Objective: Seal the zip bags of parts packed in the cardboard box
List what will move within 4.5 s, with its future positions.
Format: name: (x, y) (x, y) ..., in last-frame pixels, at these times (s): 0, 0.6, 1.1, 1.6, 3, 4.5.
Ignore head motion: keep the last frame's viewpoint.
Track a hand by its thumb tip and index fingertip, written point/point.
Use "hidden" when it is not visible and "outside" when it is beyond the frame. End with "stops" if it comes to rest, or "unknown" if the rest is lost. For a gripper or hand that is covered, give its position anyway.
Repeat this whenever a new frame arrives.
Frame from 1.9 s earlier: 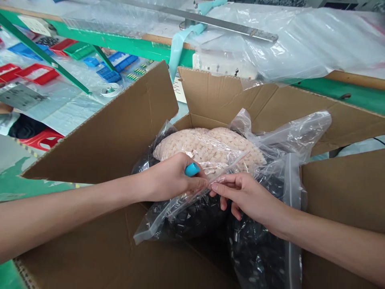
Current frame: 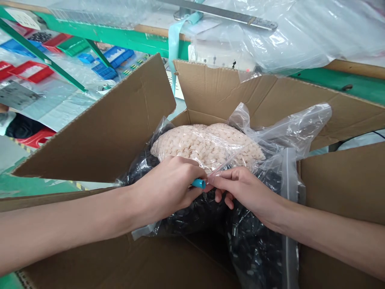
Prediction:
zip bag of beige parts: (207, 148) (205, 151) (203, 155) (199, 149) (199, 149) (207, 146)
blue and yellow utility knife: (199, 184) (191, 191) (166, 174) (125, 148) (178, 173) (189, 174)
left hand: (200, 185)/(203, 189) (186, 189)/(184, 189) (153, 169)/(164, 172) (129, 145)/(133, 149) (182, 172)/(186, 172) (192, 173)/(190, 174)
right hand: (207, 179)/(204, 192) (214, 181)/(215, 186) (210, 152)/(218, 157) (180, 124)/(181, 130) (205, 165)/(205, 166) (209, 166)/(207, 169)

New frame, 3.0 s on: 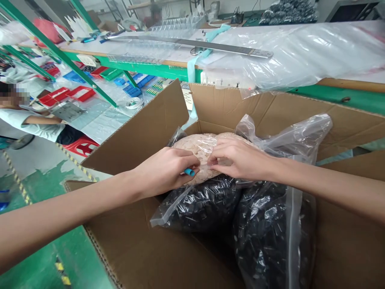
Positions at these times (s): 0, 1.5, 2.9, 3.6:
zip bag of beige parts: (208, 153) (217, 151) (221, 149) (218, 147)
blue and yellow utility knife: (190, 172) (199, 173) (201, 166) (205, 166)
left hand: (194, 170)/(197, 171) (202, 173)/(200, 173) (203, 170)/(203, 172) (207, 169)/(204, 171)
right hand: (212, 166)/(213, 168) (216, 167)/(214, 170) (215, 165)/(213, 169) (219, 166)/(222, 168)

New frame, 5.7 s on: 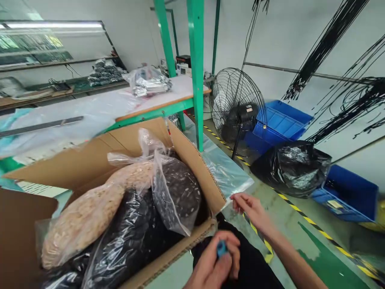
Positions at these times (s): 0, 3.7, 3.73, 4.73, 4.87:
blue and yellow utility knife: (222, 250) hidden hidden (247, 161) (247, 161)
small white plastic piece: (227, 205) (205, 147) (206, 148) (242, 157) (242, 157)
left hand: (230, 256)/(239, 251) (206, 147)/(200, 148) (207, 147)/(202, 149) (242, 155)/(243, 156) (242, 155)/(243, 157)

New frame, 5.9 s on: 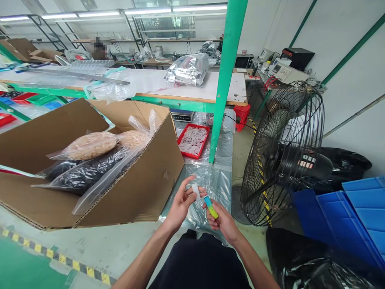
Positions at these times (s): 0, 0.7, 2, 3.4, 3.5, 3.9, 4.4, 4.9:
small white plastic piece: (196, 190) (205, 192) (198, 188) (193, 192) (194, 193) (195, 192) (197, 195) (198, 196)
left hand: (197, 192)/(195, 181) (208, 197)/(206, 185) (197, 185)/(197, 180) (193, 190)/(193, 187) (193, 190)/(193, 187) (194, 189)/(194, 186) (198, 193)/(198, 189) (199, 193)/(200, 188)
right hand: (212, 203)/(206, 208) (216, 203)/(207, 210) (211, 200)/(204, 211) (215, 197)/(207, 198) (214, 197)/(206, 197) (209, 202)/(202, 206) (206, 207)/(201, 215) (206, 207)/(199, 214)

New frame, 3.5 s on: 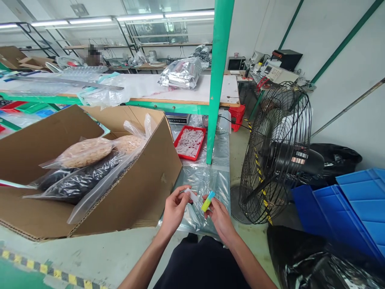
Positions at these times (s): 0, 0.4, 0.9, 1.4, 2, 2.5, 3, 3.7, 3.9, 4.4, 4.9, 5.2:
blue and yellow utility knife: (208, 201) (205, 208) (203, 212) (203, 212) (203, 233) (199, 236) (200, 234) (201, 237) (202, 240) (206, 224) (220, 227) (215, 219)
small white plastic piece: (191, 194) (193, 193) (195, 197) (196, 197) (199, 225) hidden hidden hidden hidden hidden hidden hidden
left hand: (191, 192)/(191, 189) (191, 191)/(191, 188) (195, 195)/(196, 190) (197, 195)/(198, 190) (198, 219)/(207, 218) (198, 223)/(209, 232) (199, 223)/(189, 245) (199, 226)/(191, 248) (204, 230)/(199, 247) (198, 209)/(200, 220) (187, 205)/(191, 201) (189, 204)/(190, 202)
right hand: (212, 198)/(205, 199) (207, 202)/(200, 208) (205, 208)/(200, 217) (205, 208)/(198, 216) (203, 220)/(203, 240) (203, 218)/(201, 245) (199, 216)/(205, 243) (198, 221)/(206, 245) (200, 225)/(207, 247) (208, 208)/(204, 230) (219, 213)/(215, 220) (211, 212)/(211, 215)

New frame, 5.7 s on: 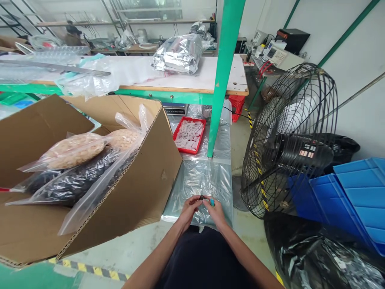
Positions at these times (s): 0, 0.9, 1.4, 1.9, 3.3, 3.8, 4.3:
blue and yellow utility knife: (212, 202) (227, 213) (226, 213) (229, 216) (230, 221) stops
small black plastic part: (202, 197) (218, 207) (214, 210) (218, 214) (219, 216) stops
left hand: (202, 201)/(202, 198) (199, 191)/(199, 188) (206, 205)/(209, 196) (209, 206)/(211, 200) (212, 210)/(211, 210) (211, 213)/(210, 216) (211, 214)/(214, 212)
right hand: (203, 200)/(203, 198) (219, 208)/(218, 211) (215, 209)/(215, 213) (218, 212)/(216, 213) (218, 216)/(216, 212) (217, 219)/(216, 217) (218, 218)/(217, 216)

